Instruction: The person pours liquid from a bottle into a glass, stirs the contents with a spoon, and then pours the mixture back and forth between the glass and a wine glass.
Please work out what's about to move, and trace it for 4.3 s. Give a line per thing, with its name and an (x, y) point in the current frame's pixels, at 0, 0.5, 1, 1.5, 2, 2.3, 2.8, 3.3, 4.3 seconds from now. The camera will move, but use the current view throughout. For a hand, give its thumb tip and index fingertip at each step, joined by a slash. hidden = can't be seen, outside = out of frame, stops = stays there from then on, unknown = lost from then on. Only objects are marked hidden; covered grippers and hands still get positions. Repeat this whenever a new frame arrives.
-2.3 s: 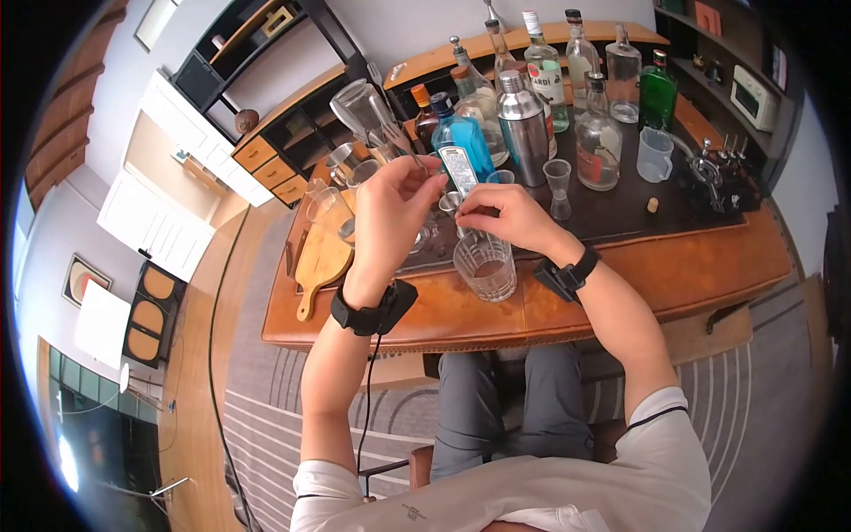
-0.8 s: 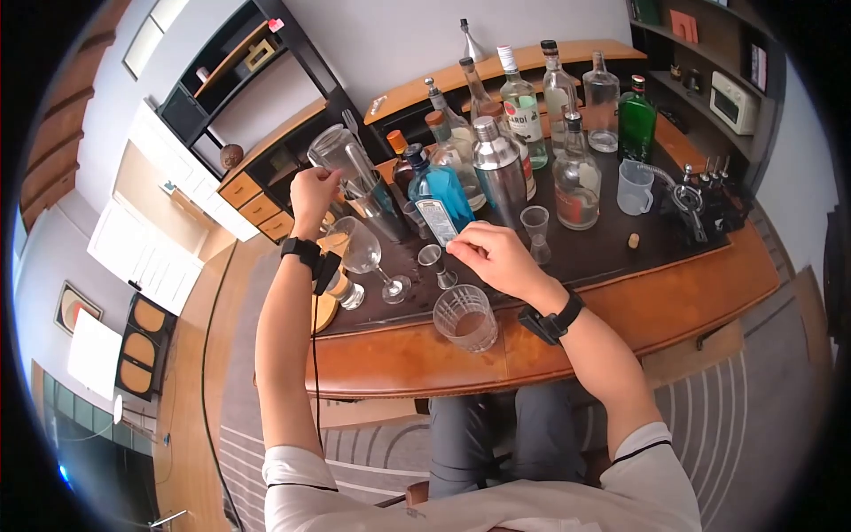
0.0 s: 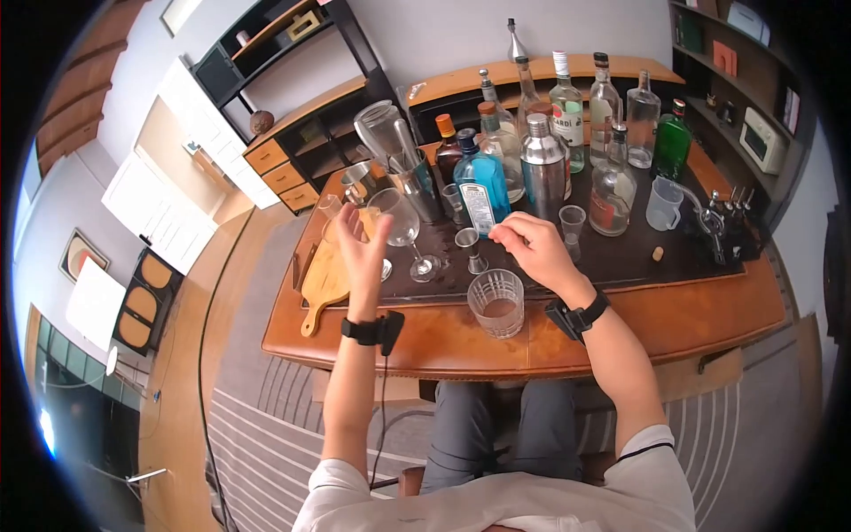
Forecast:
stemmed wine glass: (400, 226) (396, 224) (378, 275) (402, 282) (419, 279) (421, 277) (423, 277) stops
cut-glass tumbler: (496, 303) (496, 303) (496, 303) (496, 303) (495, 304) (494, 304) (479, 272) (412, 237) (381, 237)
left hand: (390, 216)/(352, 203) (423, 227)/(387, 209) (407, 286)/(370, 255) (432, 303)/(413, 284) (436, 297)/(439, 295) (435, 291)/(437, 292) (432, 292)/(439, 294) (433, 292)/(435, 292) (431, 301)/(436, 300)
right hand: (498, 232)/(497, 235) (498, 230)/(496, 235) (499, 225)/(497, 234) (502, 268)/(500, 243) (472, 326)/(520, 270) (475, 321)/(508, 276) (462, 295)/(487, 226) (417, 275)/(416, 192) (402, 270)/(377, 198)

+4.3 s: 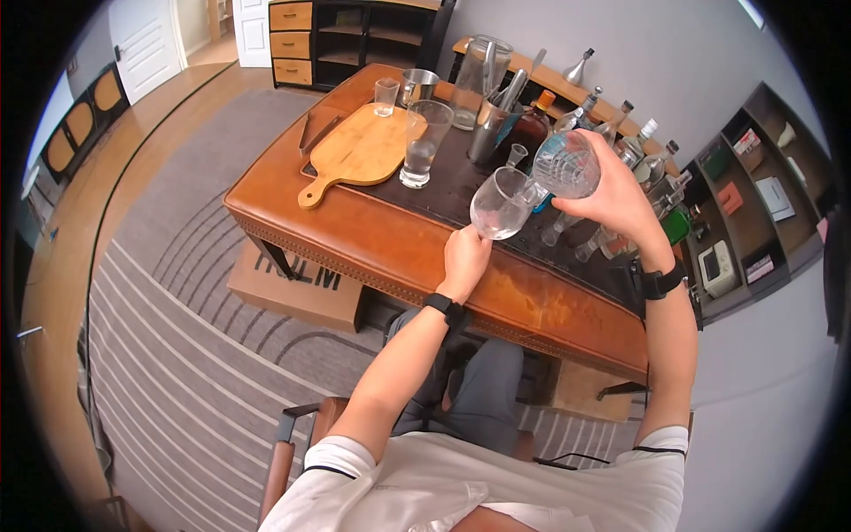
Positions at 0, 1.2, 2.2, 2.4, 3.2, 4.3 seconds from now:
stemmed wine glass: (501, 207) (505, 206) (507, 205) (508, 206) (507, 206) (479, 208)
cut-glass tumbler: (566, 165) (568, 152) (567, 143) (565, 145) (541, 157) (571, 269)
right hand: (561, 201)/(572, 134) (569, 186)/(572, 116) (577, 175)/(573, 103) (576, 177)/(570, 105) (553, 191)/(543, 120) (557, 275)/(590, 253)

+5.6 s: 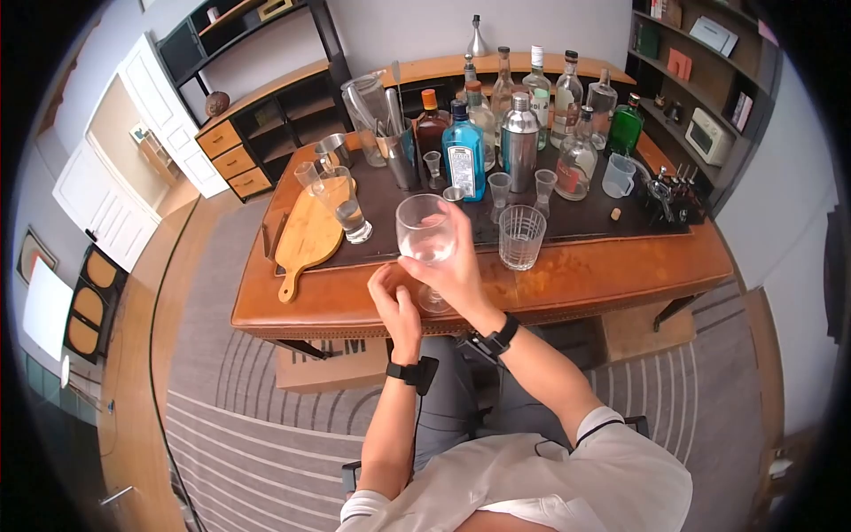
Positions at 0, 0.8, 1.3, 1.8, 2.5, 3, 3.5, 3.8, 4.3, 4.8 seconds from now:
stemmed wine glass: (427, 235) (585, 232) (565, 217) (558, 211) (558, 196) (561, 178) (559, 168) stops
left hand: (402, 283)/(391, 266) (445, 278)/(423, 259) unknown
right hand: (405, 261)/(441, 203) (569, 256)/(591, 197) (559, 242)/(567, 188) (560, 237)/(554, 182) (563, 221)/(553, 167) (568, 205)/(555, 149) (570, 195)/(551, 139) stops

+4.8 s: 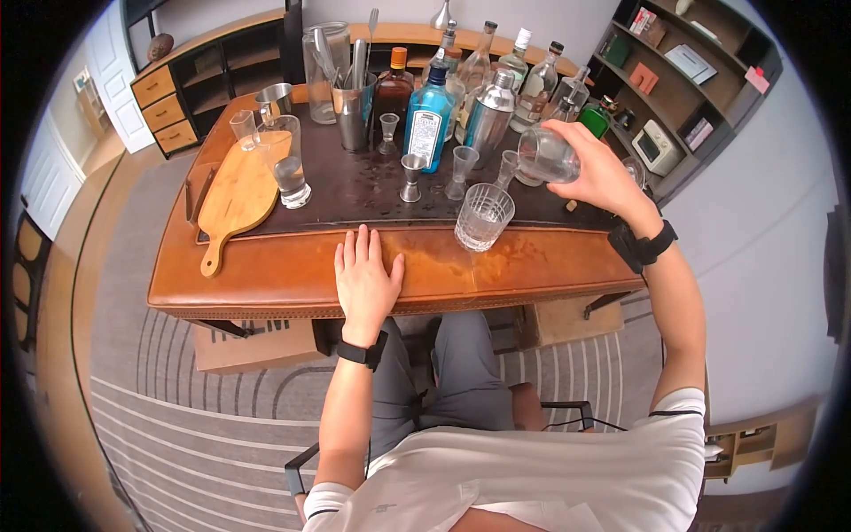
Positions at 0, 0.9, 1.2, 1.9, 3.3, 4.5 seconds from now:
stemmed wine glass: (551, 157) (548, 153) (543, 155) (532, 170) (385, 190) (380, 191)
right hand: (559, 185)/(548, 126) (559, 177)/(543, 121) (553, 178)/(537, 123) (549, 189)/(517, 142) (369, 225)/(407, 161) (462, 228)/(498, 195)

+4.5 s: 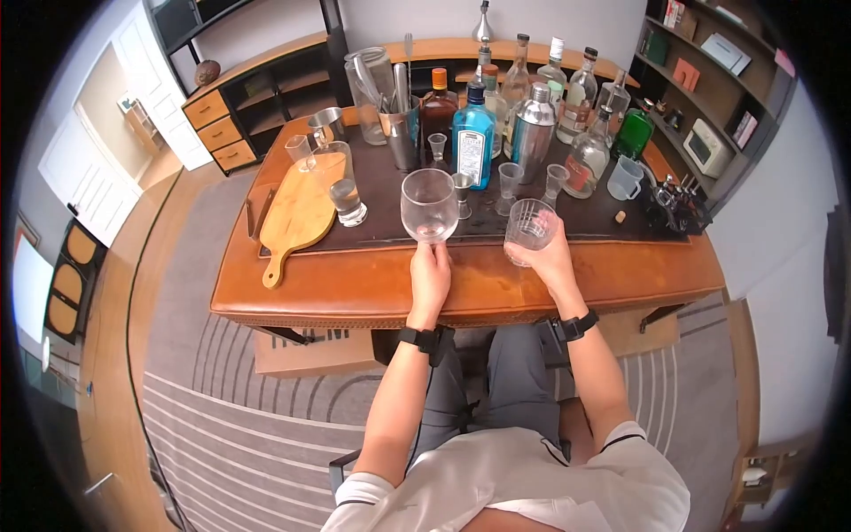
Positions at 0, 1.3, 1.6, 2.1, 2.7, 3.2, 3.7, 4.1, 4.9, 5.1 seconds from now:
cut-glass tumbler: (529, 231) (454, 150) (446, 150) (445, 140) (439, 124) (434, 131) (426, 151) (432, 147) (535, 233) (536, 232)
right hand: (508, 244)/(544, 210) (474, 185)/(462, 110) (470, 182)/(456, 107) (478, 170)/(456, 96) (477, 149)/(445, 76) (479, 149)/(439, 84) (472, 157)/(424, 107) (464, 174)/(444, 103) (514, 252)/(543, 212) (512, 252)/(544, 213)

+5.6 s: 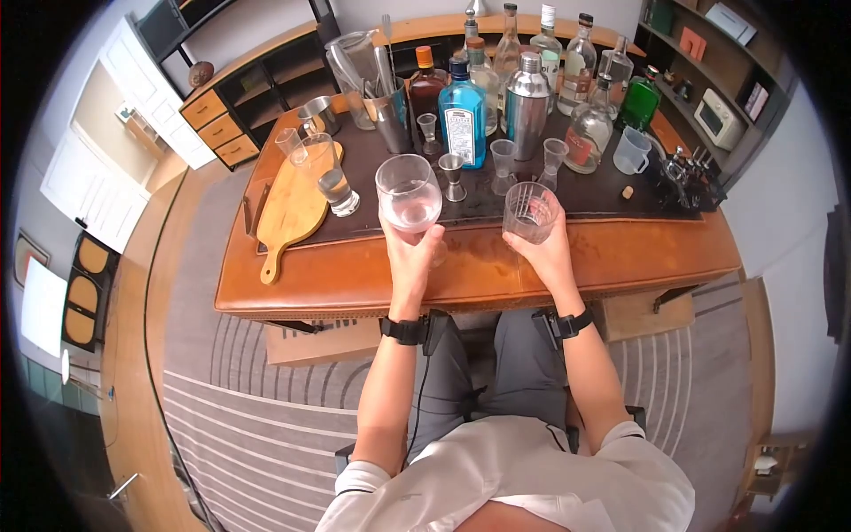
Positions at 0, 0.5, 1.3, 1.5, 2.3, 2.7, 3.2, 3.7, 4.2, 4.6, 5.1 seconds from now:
stemmed wine glass: (410, 199) (408, 199) (404, 198) (407, 195) (403, 194) (408, 198) (492, 247) (597, 204) (573, 204) (571, 199) (572, 188)
left hand: (438, 225)/(400, 197) (426, 215)/(397, 187) (422, 211)/(399, 183) (425, 211)/(400, 183) (430, 222)/(418, 196) (410, 242)/(404, 222) (398, 239)/(400, 233) (417, 245)/(415, 240) stops
right hand: (507, 236)/(544, 193) (509, 237)/(542, 193) (575, 221)/(562, 193) (577, 220)/(565, 197) (380, 234)/(421, 161) (390, 232)/(415, 170) (475, 288)/(497, 210) (583, 235)/(605, 168) (570, 234)/(577, 169) (573, 229)/(570, 163) (576, 221)/(569, 152)

